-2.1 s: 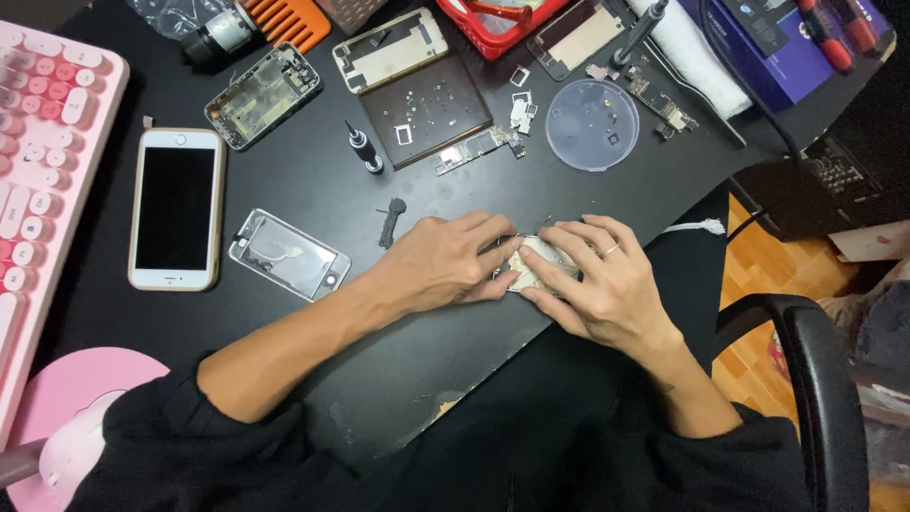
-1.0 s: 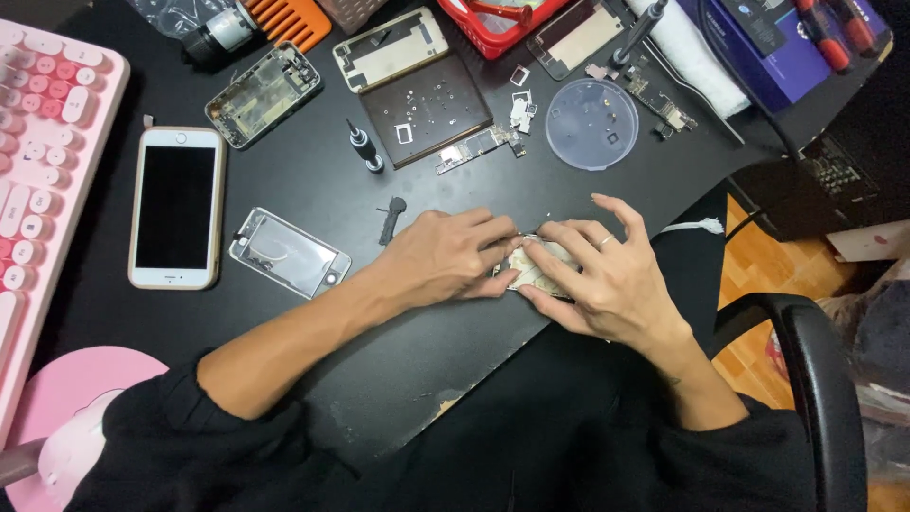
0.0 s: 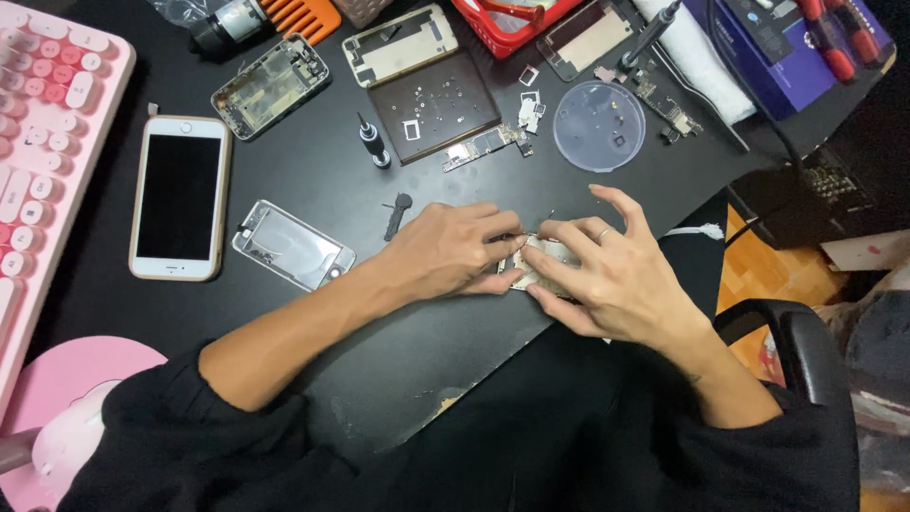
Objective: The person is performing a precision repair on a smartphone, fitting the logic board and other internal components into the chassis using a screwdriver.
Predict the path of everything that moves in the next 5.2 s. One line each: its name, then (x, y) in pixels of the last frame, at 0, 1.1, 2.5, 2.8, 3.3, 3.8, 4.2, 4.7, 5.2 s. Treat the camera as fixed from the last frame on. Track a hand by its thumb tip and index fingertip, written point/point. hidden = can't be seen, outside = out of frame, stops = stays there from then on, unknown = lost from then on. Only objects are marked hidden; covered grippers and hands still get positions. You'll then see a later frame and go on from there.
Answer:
logic board with black shield: (482, 145) (482, 145) (471, 155) (490, 159) (516, 185) (556, 231) (569, 239) (575, 253) (578, 280)
left hand: (519, 271)/(506, 249) (521, 272)/(513, 247) (521, 279)/(500, 241) (521, 234)/(493, 209) (507, 208)/(503, 184) (546, 268)/(536, 245) (551, 264)/(555, 244) (552, 257)/(563, 245) (553, 272)/(554, 271)
right hand: (534, 283)/(528, 253) (563, 198)/(557, 195) (495, 166)/(494, 139) (511, 164)/(504, 128) (555, 169)/(566, 111) (601, 234)/(615, 190) (617, 244)/(631, 220) (631, 264)/(639, 239) (591, 285)/(587, 276)

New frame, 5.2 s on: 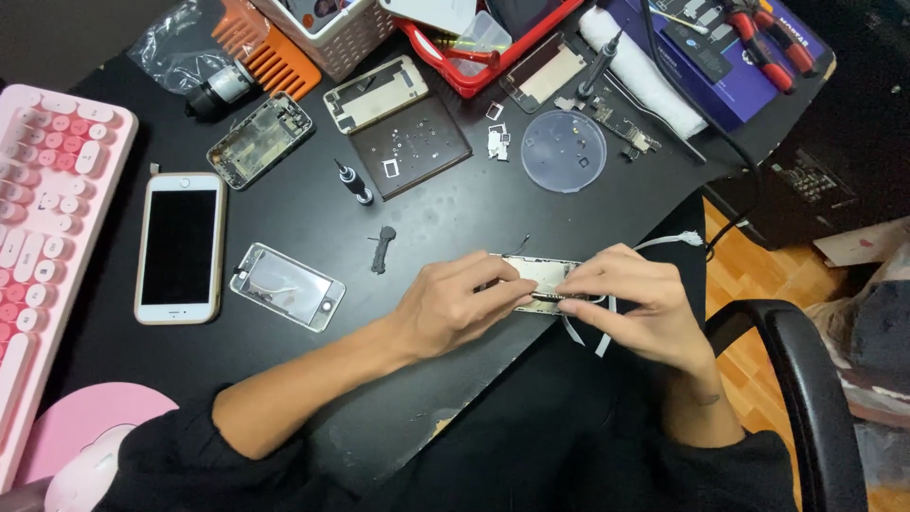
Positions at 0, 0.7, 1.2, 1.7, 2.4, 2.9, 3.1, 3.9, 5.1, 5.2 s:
logic board with black shield: (547, 297) (542, 285) (498, 203) (499, 201) (497, 204) (499, 221) (504, 238) (507, 246) stops
logic board with black shield: (620, 125) (620, 125) (620, 125) (617, 115) (623, 116) (650, 129) (577, 220) (534, 248) stops
left hand: (526, 292)/(527, 291) (525, 295)/(527, 280) (478, 226)/(487, 212) (490, 237)/(492, 214) (493, 242)/(488, 208) (498, 257)/(493, 217) (507, 274)/(498, 238) (513, 290)/(504, 217) stops
right hand: (563, 301)/(557, 293) (580, 248)/(572, 248) (620, 123)/(629, 115) (615, 129)/(629, 118) (620, 130)/(631, 121) (641, 149)/(658, 129) (566, 232)/(589, 190) (534, 263)/(551, 222) stops

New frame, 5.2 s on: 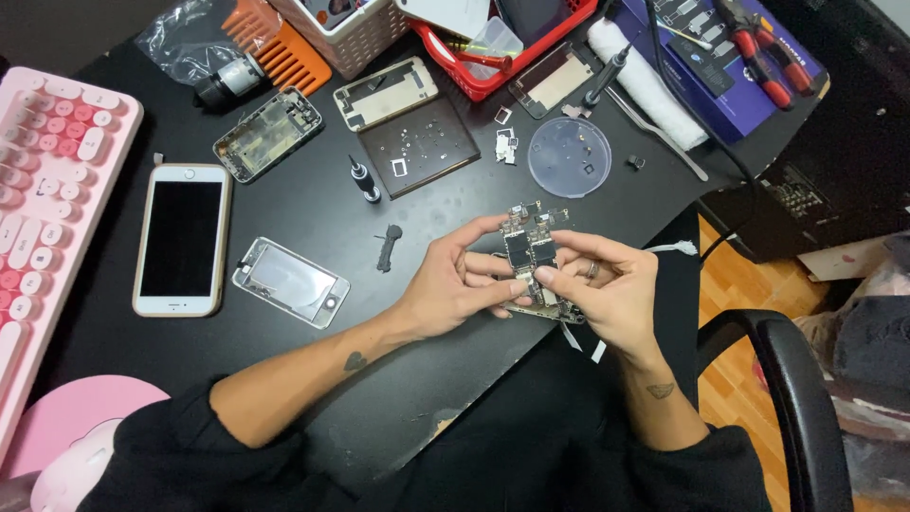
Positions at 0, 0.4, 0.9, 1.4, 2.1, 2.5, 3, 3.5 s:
logic board with black shield: (543, 255) (546, 254) (546, 259) (548, 259) (663, 168) (652, 163) (651, 157) (646, 156)
left hand: (522, 294)/(518, 222) (523, 295)/(520, 223) (524, 299)/(523, 225) (523, 298)/(520, 222) (514, 280)/(512, 223) (523, 290)/(513, 224) (525, 290)/(510, 209) (525, 283)/(532, 249)
right hand: (540, 273)/(555, 231) (540, 272)/(558, 231) (543, 276)/(559, 233) (544, 277)/(559, 234) (660, 173)/(676, 155) (658, 169)/(663, 160) (644, 164)/(657, 151) (598, 253)/(601, 211)

